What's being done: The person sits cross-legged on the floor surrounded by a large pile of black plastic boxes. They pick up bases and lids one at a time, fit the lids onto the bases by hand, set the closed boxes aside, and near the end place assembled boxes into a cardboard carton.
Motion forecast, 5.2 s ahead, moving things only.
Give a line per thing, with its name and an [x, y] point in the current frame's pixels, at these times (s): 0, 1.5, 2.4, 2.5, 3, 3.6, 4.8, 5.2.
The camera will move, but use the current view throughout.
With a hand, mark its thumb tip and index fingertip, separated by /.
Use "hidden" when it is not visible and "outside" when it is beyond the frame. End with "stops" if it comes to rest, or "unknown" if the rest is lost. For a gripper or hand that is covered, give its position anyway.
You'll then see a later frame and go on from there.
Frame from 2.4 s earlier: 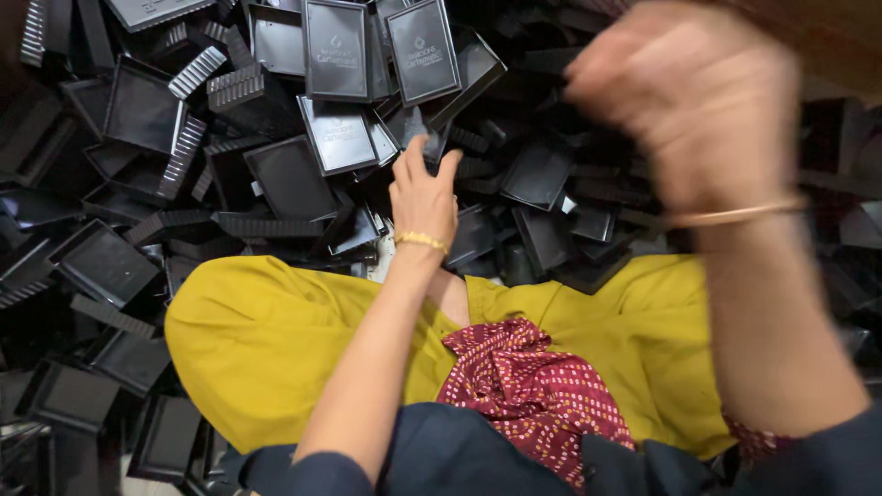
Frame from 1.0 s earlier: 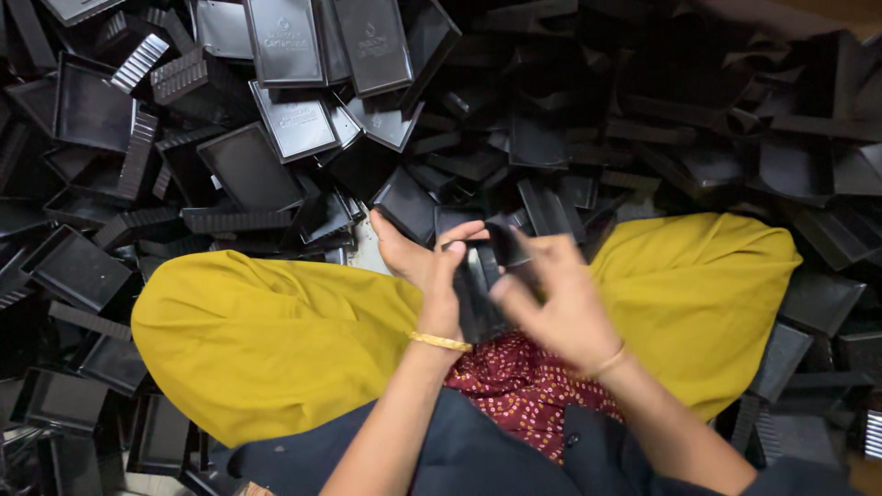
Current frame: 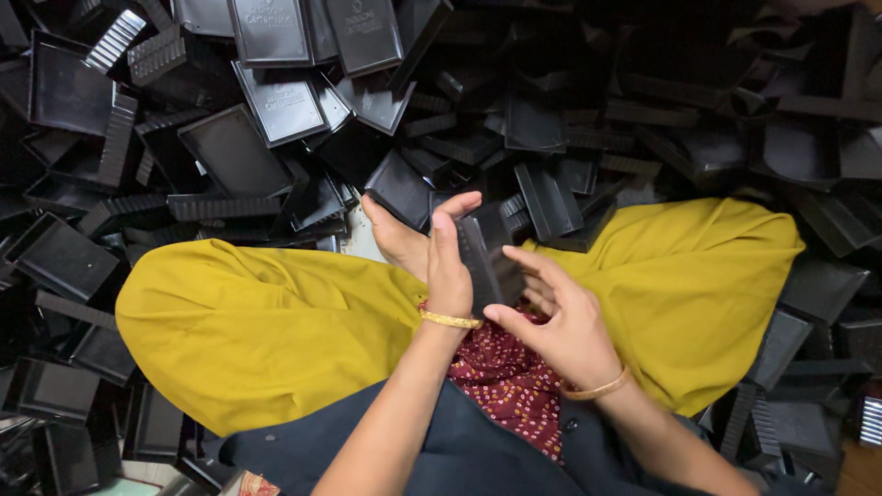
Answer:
black plastic box base with ribbed sides: [475, 262] [482, 235] [476, 262] [476, 262] hidden hidden hidden hidden
black plastic box lid: [499, 255] [538, 212] [480, 289] [475, 286] hidden hidden hidden hidden
black plastic box lid: hidden [496, 143] [496, 143] [496, 143] [496, 143] [494, 173] [458, 290] hidden
black plastic box base with ribbed sides: hidden hidden hidden hidden hidden [428, 233] [457, 267] hidden
left hand: [437, 216]/[473, 201] [436, 222]/[451, 199] [440, 214]/[443, 230] [427, 215]/[429, 230] [453, 182]/[438, 151] [435, 255]/[407, 209] [387, 216]/[401, 215] [403, 174]/[372, 148]
right hand: [492, 319]/[506, 255] [567, 250]/[568, 220] [500, 299]/[495, 268] [492, 302]/[499, 267] [673, 21]/[643, 40] [492, 171]/[505, 156] [478, 300]/[487, 267] [574, 36]/[568, 3]

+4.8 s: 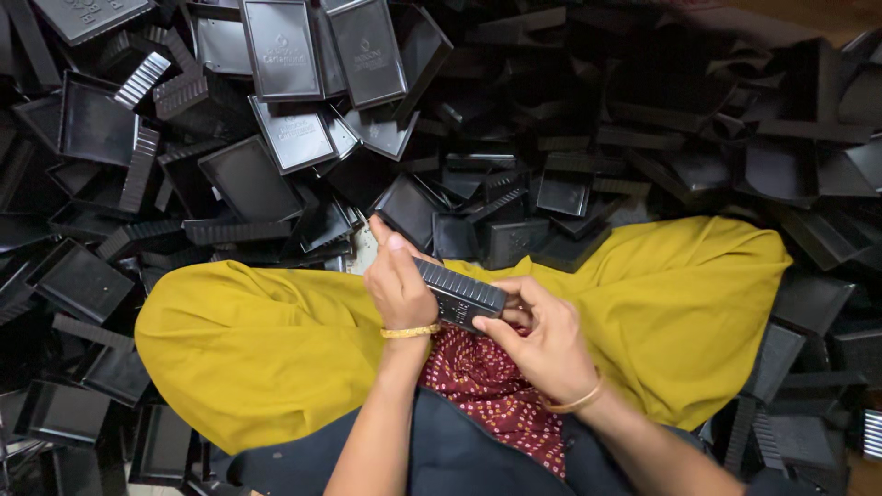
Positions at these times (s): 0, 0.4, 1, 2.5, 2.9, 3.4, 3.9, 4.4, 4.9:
black plastic box base with ribbed sides: [408, 209] [408, 209] [425, 268] hidden hidden hidden hidden hidden hidden
black plastic box lid: [515, 241] [515, 241] [498, 243] hidden hidden hidden hidden hidden hidden
black plastic box base with ribbed sides: hidden hidden hidden hidden [472, 205] [450, 265] [465, 274] [474, 273] hidden
black plastic box lid: hidden hidden hidden hidden [538, 230] [495, 259] [487, 269] [470, 296] hidden
left hand: [391, 236]/[404, 235] [405, 196]/[376, 172] [375, 225]/[415, 215] [489, 206]/[489, 200] [463, 206]/[463, 177] [461, 259]/[449, 213] [434, 226]/[392, 208] [442, 229]/[420, 253] [491, 212]/[484, 206]
right hand: [480, 317]/[488, 285] [564, 70]/[557, 41] [502, 267]/[517, 240] [576, 185]/[567, 150] [557, 237]/[565, 200] [493, 298]/[516, 250] [485, 310]/[491, 249] [490, 310]/[501, 280] [762, 62]/[735, 51]

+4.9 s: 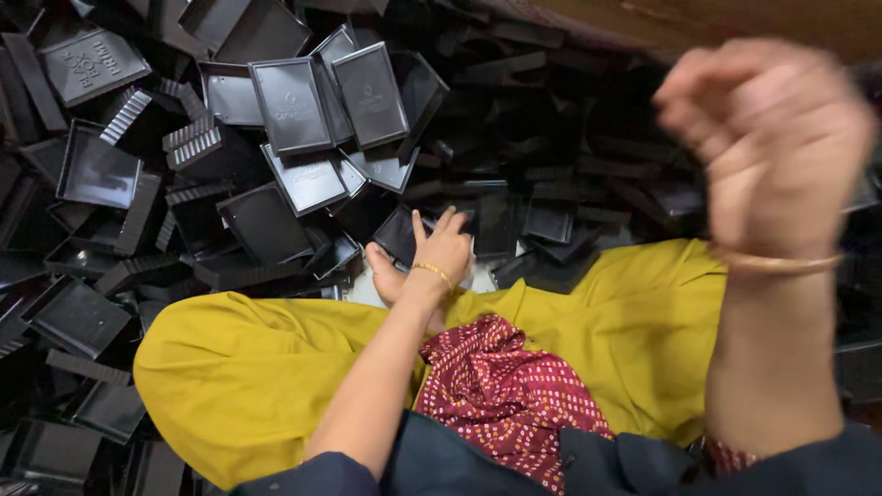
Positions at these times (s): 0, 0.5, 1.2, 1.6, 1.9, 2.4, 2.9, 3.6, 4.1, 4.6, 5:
black plastic box base with ribbed sides: hidden [481, 274] [490, 301] [475, 298] [481, 281] hidden hidden hidden hidden hidden hidden
black plastic box lid: hidden [648, 154] [508, 298] [472, 321] [478, 306] hidden hidden hidden hidden hidden hidden
black plastic box base with ribbed sides: hidden [519, 239] [519, 239] [519, 239] [519, 239] [524, 230] [498, 276] [489, 286] [482, 276] hidden hidden
black plastic box lid: hidden hidden [554, 189] [554, 189] [554, 189] [554, 189] [567, 210] [506, 282] [475, 301] hidden hidden
black plastic box base with ribbed sides: hidden hidden [413, 238] [413, 238] [413, 238] [413, 238] [413, 238] [413, 238] [413, 238] [399, 233] [418, 216]
left hand: [482, 238]/[475, 233] [437, 256]/[446, 231] [470, 258]/[499, 241] [415, 257]/[428, 275] [418, 245]/[438, 260] [545, 225]/[518, 185] [509, 259]/[509, 214] [464, 238]/[491, 227] [434, 232]/[434, 254] [453, 218]/[436, 201] [450, 212]/[426, 202]
right hand: [720, 102]/[696, 92] [607, 173]/[621, 134] [490, 324]/[516, 267] [492, 343]/[502, 313] [505, 326]/[513, 293] [745, 70]/[691, 70] [568, 214]/[589, 171] [500, 303]/[519, 249] [493, 317]/[494, 280] [627, 81]/[605, 58] [462, 212]/[449, 164]

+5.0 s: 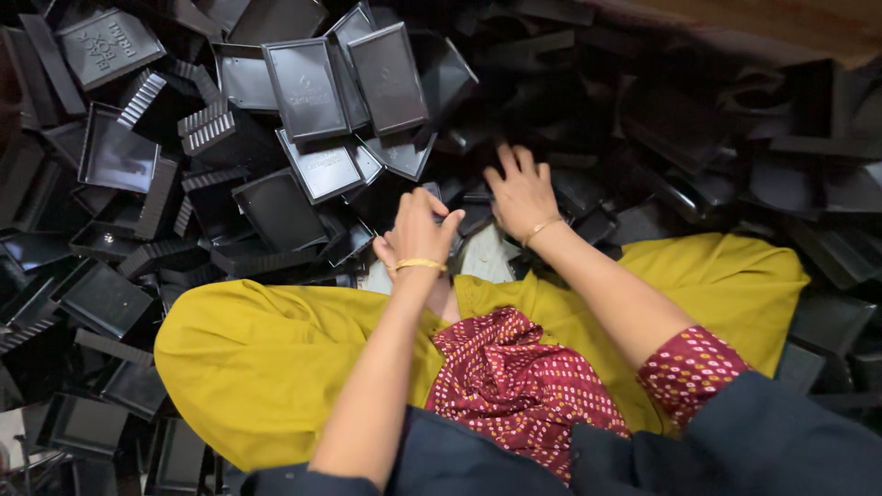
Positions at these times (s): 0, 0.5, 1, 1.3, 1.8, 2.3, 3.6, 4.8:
black plastic box base with ribbed sides: [434, 207] [437, 239] [478, 271] [477, 278] [485, 282] [494, 288] hidden hidden
black plastic box lid: hidden [530, 209] [496, 268] [491, 271] [493, 276] [502, 287] hidden hidden
black plastic box lid: hidden hidden hidden hidden hidden hidden [450, 248] [475, 305]
black plastic box base with ribbed sides: hidden hidden hidden hidden hidden hidden [549, 217] [483, 282]
left hand: [467, 199]/[443, 188] [396, 201]/[424, 191] [457, 214]/[485, 198] [460, 219]/[487, 203] [471, 225]/[495, 211] [482, 227]/[501, 223] [443, 236]/[444, 202] [447, 230]/[434, 256]
right hand: [480, 199]/[468, 149] [516, 236]/[533, 213] [484, 276]/[511, 232] [477, 280]/[502, 234] [472, 286]/[494, 241] [489, 280]/[488, 255] [546, 257]/[550, 182] [495, 320]/[508, 299]

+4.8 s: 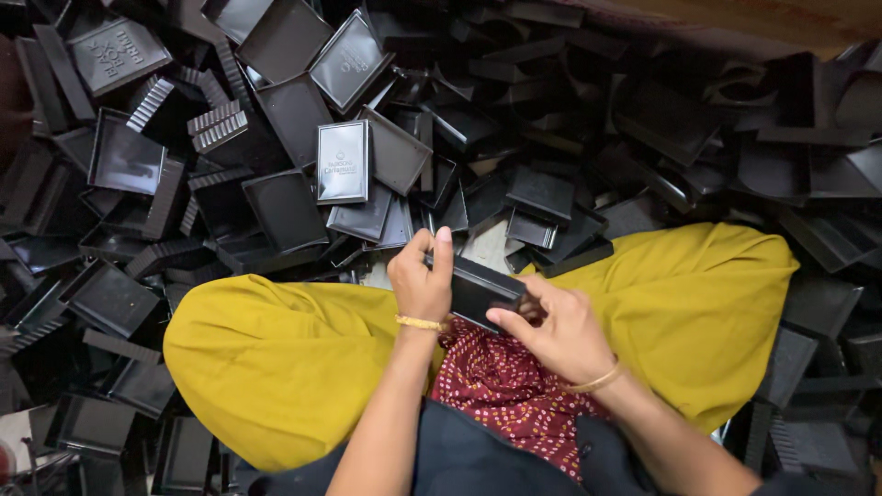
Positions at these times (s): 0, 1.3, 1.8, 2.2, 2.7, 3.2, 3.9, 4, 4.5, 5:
black plastic box lid: hidden [474, 248] [486, 277] [469, 292] hidden hidden hidden hidden hidden hidden
black plastic box base with ribbed sides: hidden [504, 247] [497, 264] [479, 268] hidden hidden hidden hidden hidden hidden
black plastic box base with ribbed sides: hidden [329, 141] [329, 141] [329, 141] [331, 139] [440, 226] [479, 282] [477, 278] [475, 268] outside
black plastic box lid: hidden hidden [446, 236] [446, 236] [441, 240] [528, 216] [505, 250] [495, 260] [469, 291] [645, 15]
left hand: [446, 228]/[434, 254] [442, 206]/[471, 191] [470, 229]/[488, 219] [441, 224]/[426, 244] [381, 187]/[391, 160] [430, 268]/[411, 242] [463, 236]/[469, 210] [446, 234]/[468, 210] [428, 225]/[427, 243] [454, 202]/[428, 173]
right hand: [495, 314]/[507, 295] [504, 281]/[531, 215] [501, 291]/[494, 249] [485, 305]/[501, 277] [426, 262]/[456, 202] [525, 254]/[547, 191] [506, 288]/[519, 219] [495, 298]/[508, 233] [498, 297]/[485, 264] [720, 3]/[693, 10]

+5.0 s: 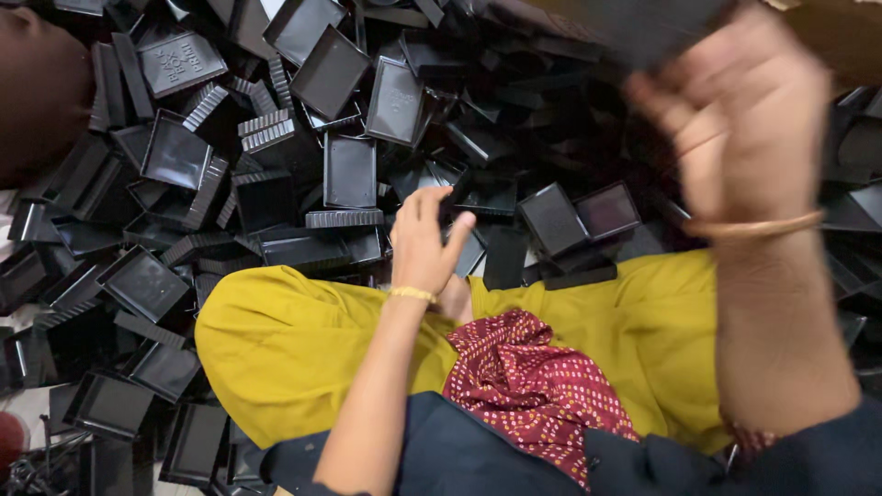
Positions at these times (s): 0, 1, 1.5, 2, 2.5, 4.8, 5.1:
black plastic box base with ribbed sides: hidden hidden [424, 209] [415, 236] [442, 270] stops
black plastic box lid with embossed text: hidden hidden hidden [483, 222] [490, 241] [510, 308] [510, 308]
left hand: [471, 214]/[448, 186] [456, 239]/[443, 219] [438, 214]/[424, 193] [367, 208]/[370, 197] [402, 224]/[415, 213] [390, 209]/[428, 206] [384, 215]/[421, 211]
right hand: [725, 36]/[700, 43] [529, 234]/[545, 207] [636, 107]/[624, 97] [479, 255]/[490, 213] [513, 253]/[508, 222] [514, 155]/[528, 144] [474, 238]/[480, 203]

